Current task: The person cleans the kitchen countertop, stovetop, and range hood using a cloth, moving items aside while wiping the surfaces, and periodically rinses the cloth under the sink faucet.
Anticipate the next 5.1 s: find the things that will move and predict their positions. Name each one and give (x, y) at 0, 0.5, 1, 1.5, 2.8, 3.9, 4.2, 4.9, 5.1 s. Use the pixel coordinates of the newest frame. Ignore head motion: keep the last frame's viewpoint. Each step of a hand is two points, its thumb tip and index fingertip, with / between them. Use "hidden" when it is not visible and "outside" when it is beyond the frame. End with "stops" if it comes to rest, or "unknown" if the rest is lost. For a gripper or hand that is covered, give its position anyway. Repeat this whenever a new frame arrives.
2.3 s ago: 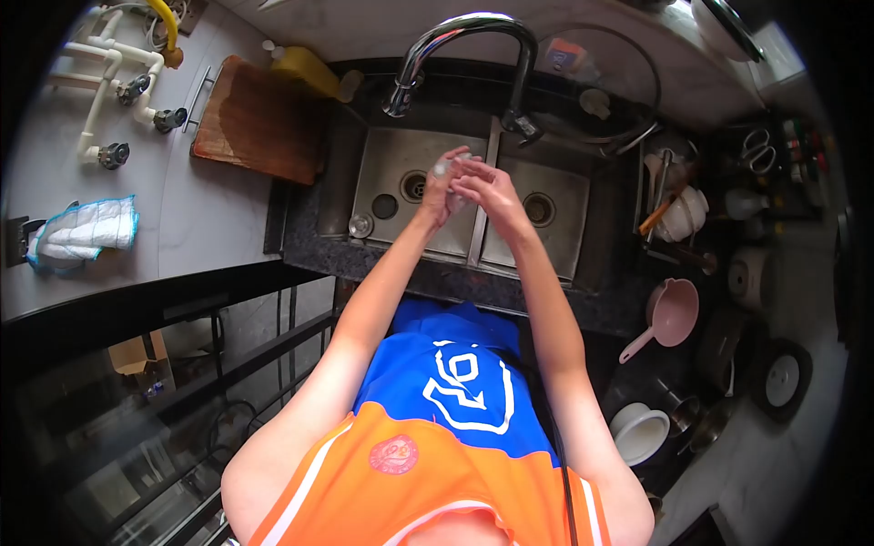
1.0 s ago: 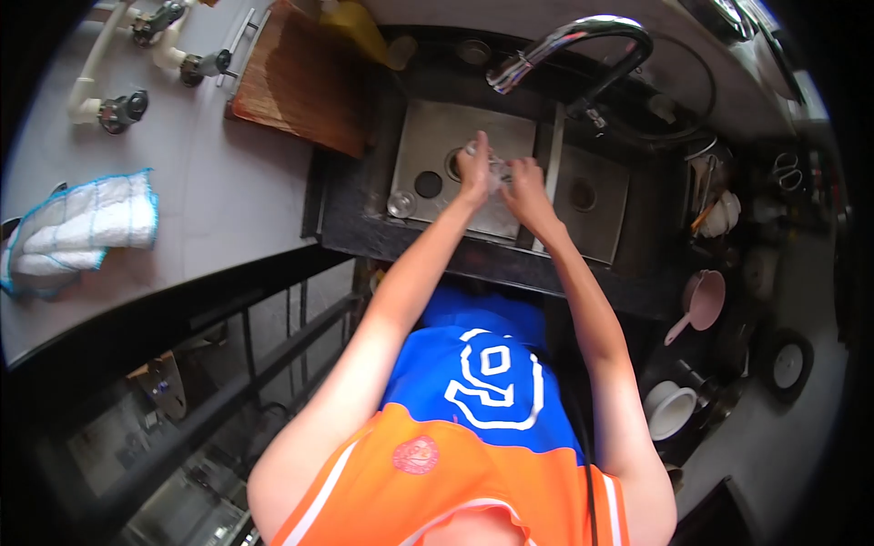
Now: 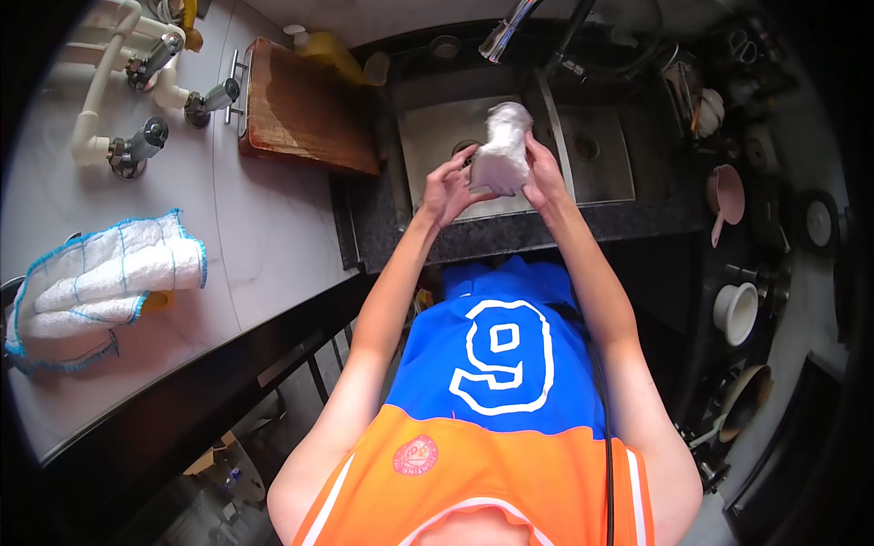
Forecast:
white cleaning cloth: (501, 150) (513, 195) (591, 219) (642, 216) (713, 197) (714, 207) (725, 226) (731, 208) (728, 205)
pink plastic water scoop: (727, 195) (727, 195) (727, 195) (727, 195) (677, 211) (696, 200) (728, 195) (722, 201) (722, 201)
left hand: (466, 163)/(481, 147) (506, 183)/(506, 185) (561, 226)/(570, 216) (671, 235)/(667, 222) (668, 229)/(658, 229) (685, 229)/(677, 230) (718, 221)/(710, 221) (726, 199)/(731, 186) (745, 167)/(748, 163)
right hand: (529, 133)/(510, 127) (542, 183)/(553, 183) (578, 224)/(606, 219) (632, 209)/(653, 217) (699, 203)/(715, 195) (693, 212)/(706, 202) (703, 203)/(722, 210) (721, 210)/(733, 205) unknown

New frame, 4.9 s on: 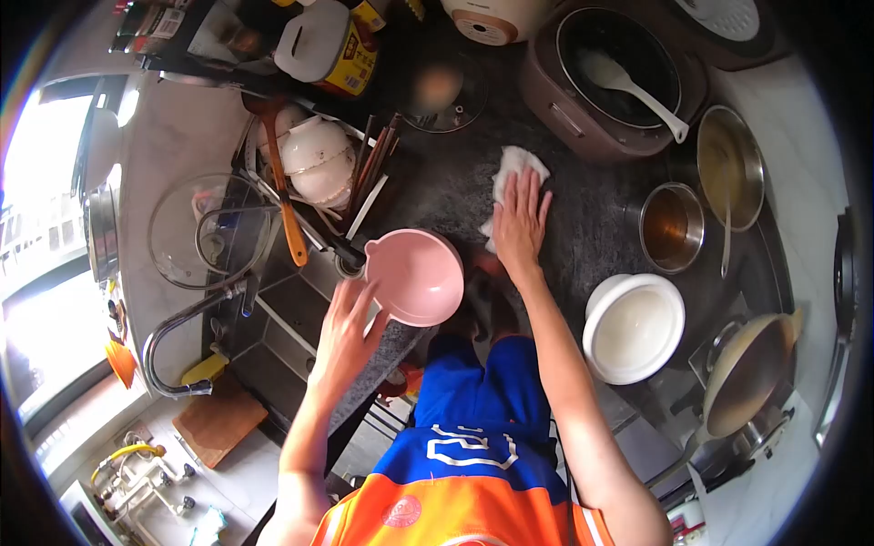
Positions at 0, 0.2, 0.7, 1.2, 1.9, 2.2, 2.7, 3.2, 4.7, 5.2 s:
white cleaning cloth: (516, 180) (510, 177) (494, 171) (451, 139) (401, 109) (451, 68) (436, 147) (473, 187) (488, 183) (550, 222)
small glass lid with pink knob: (437, 91) (442, 89) (474, 123) (566, 219) (529, 178) (529, 178) (567, 212) (519, 207) (443, 83) (443, 83)
left hand: (383, 316)/(378, 283) (453, 115)/(455, 94) (488, 135)/(472, 112) (575, 231)/(589, 221) (426, 188)/(433, 147) (406, 194)/(412, 156) (573, 236)/(597, 217) (523, 235)/(532, 193) (442, 153)/(425, 132) (387, 330)/(399, 330)

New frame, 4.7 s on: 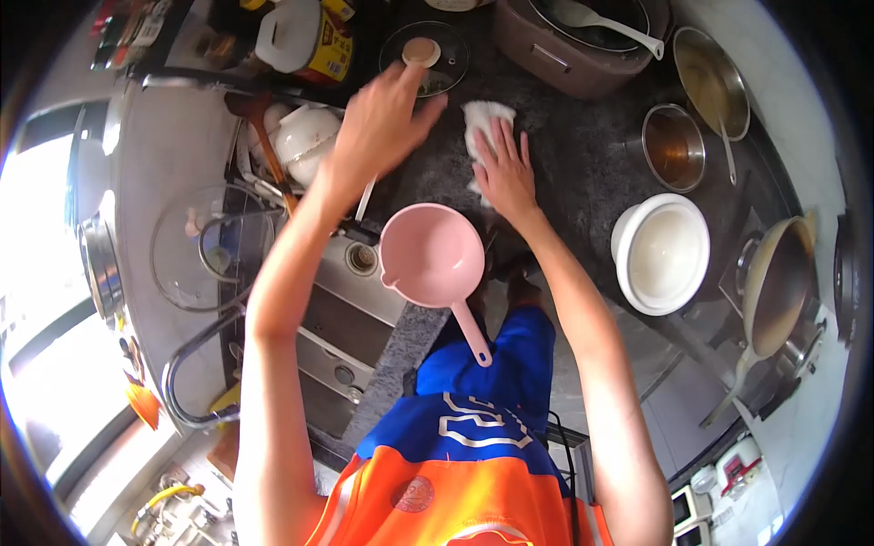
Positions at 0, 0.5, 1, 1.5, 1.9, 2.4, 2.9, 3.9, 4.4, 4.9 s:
white cleaning cloth: (488, 136) (557, 164) (569, 190) (568, 169) (566, 192) (589, 288) (681, 254) (600, 177) (621, 215) (564, 141)
pink plastic water scoop: (432, 255) (432, 255) (467, 162) (470, 114) (465, 106) stops
white ceramic pot: (661, 254) (661, 254) (661, 254) (661, 254) (660, 253) (662, 239) (552, 243) (518, 202) (525, 202) (525, 202)
small steel bowl of brown liquid: (673, 147) (673, 147) (673, 147) (673, 147) (673, 147) (673, 147) (673, 147) (673, 147) (660, 141) (653, 141)
left hand: (441, 98)/(420, 83) (415, 306)/(427, 308) (500, 255)/(490, 265) (505, 208)/(481, 185) (630, 199)/(617, 199) (639, 193)/(627, 195) (500, 224)/(477, 209) (466, 225)/(448, 210) (652, 153)/(620, 134) (647, 147)/(635, 144)
right hand: (479, 166)/(481, 131) (535, 182)/(554, 153) (550, 211)/(568, 183) (541, 190)/(567, 164) (544, 230)/(566, 199) (594, 301)/(601, 277) (662, 261)/(685, 250) (588, 208)/(599, 178) (597, 241)/(614, 211) (567, 167)/(584, 142)

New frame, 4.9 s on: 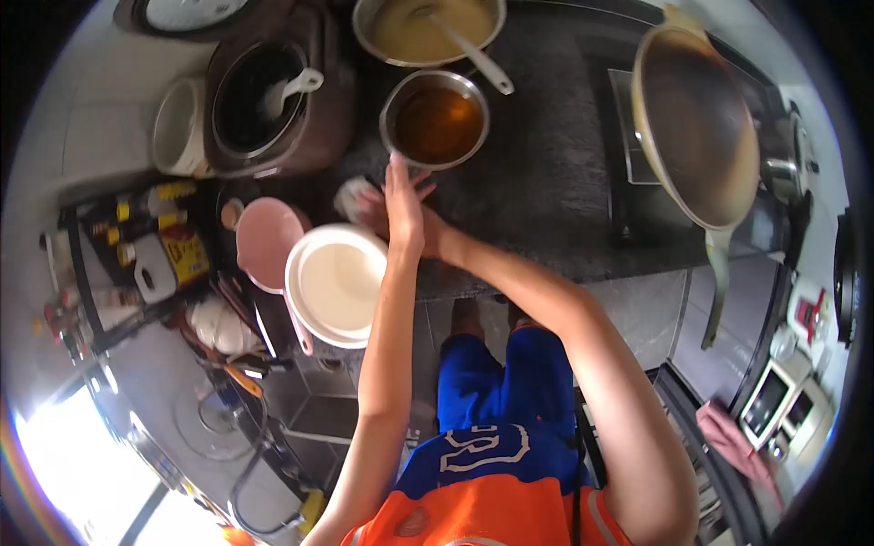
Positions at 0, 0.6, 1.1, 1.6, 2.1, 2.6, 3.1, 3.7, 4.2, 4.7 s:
white cleaning cloth: (358, 199) (526, 31) (552, 48) (566, 200) (519, 75) (485, 231) (538, 260) (486, 336) (445, 389) (331, 479)
small steel bowl of brown liquid: (434, 120) (437, 117) (437, 119) (416, 139) stops
left hand: (394, 156)/(404, 151) (431, 174)/(427, 164) (446, 172)/(433, 165) (480, 204)/(465, 189) (482, 287)/(474, 266) (481, 298)/(470, 276) (462, 303)/(452, 284) (465, 281)/(452, 262) (440, 390)/(424, 378) (331, 487)/(331, 477)
right hand: (381, 214)/(373, 185) (510, 40)/(524, 17) (526, 62)/(552, 40) (552, 233)/(570, 200) (497, 92)/(516, 64) (498, 258)/(491, 242) (553, 251)/(539, 241) (498, 266)/(491, 243) (439, 389)/(426, 373) (281, 469)/(273, 466)

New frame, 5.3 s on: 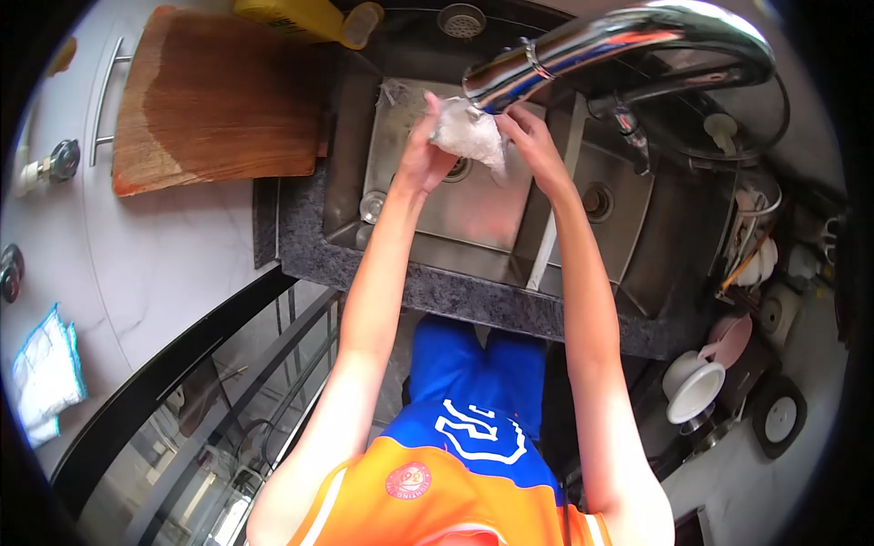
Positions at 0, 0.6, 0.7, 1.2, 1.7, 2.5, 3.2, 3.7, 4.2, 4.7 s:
white cleaning cloth: (468, 134) (425, 115) (436, 129) (452, 144) (453, 120) (454, 142) (430, 131) (435, 151) (436, 114) (495, 142)
left hand: (423, 95)/(470, 104) (369, 97)/(400, 93) (377, 97)/(405, 101) (431, 102)/(448, 102) (412, 86)/(434, 92) (426, 100)/(441, 98) (410, 103)/(426, 107) (426, 118)/(440, 116) (427, 149)/(463, 166) (457, 107)/(487, 107)
right hand: (494, 118)/(489, 114) (437, 94)/(431, 95) (423, 97)/(426, 99) (433, 99)/(441, 96) (473, 81)/(469, 86) (443, 93)/(450, 98) (428, 124)/(430, 119) (437, 121)/(440, 103) (411, 108)/(423, 107) (514, 127)/(517, 117)

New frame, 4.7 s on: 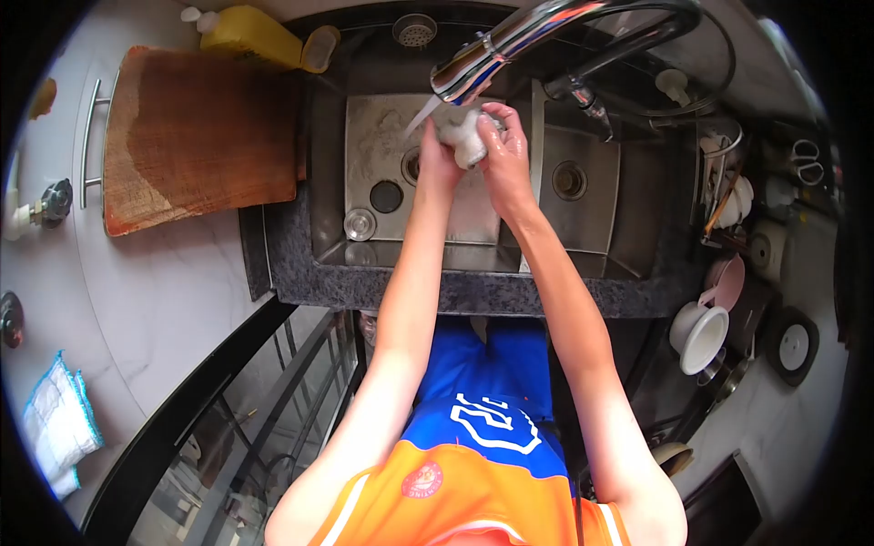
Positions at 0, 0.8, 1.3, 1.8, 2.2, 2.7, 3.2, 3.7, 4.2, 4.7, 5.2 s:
white cleaning cloth: (464, 136) (428, 130) (447, 179) (445, 208) (478, 199) (496, 189) (516, 213) (498, 201) (487, 196) (597, 222) (657, 325)
left hand: (424, 112)/(451, 107) (441, 110)/(423, 80) (444, 157)/(417, 113) (399, 183)/(376, 168) (445, 210)/(494, 201) (421, 150)/(449, 137) (507, 167)/(517, 168) (524, 136)/(500, 171) (483, 142)/(487, 174) (614, 213)/(608, 187) (643, 324)/(654, 310)
right hand: (481, 117)/(482, 108) (609, 123)/(592, 129) (486, 168)/(426, 186) (472, 201)/(471, 195) (454, 178)/(465, 179) (539, 208)/(536, 206) (552, 194)/(536, 182) (489, 225)/(490, 221) (486, 217)/(490, 201) (601, 237)/(606, 229) (675, 339)/(673, 337)

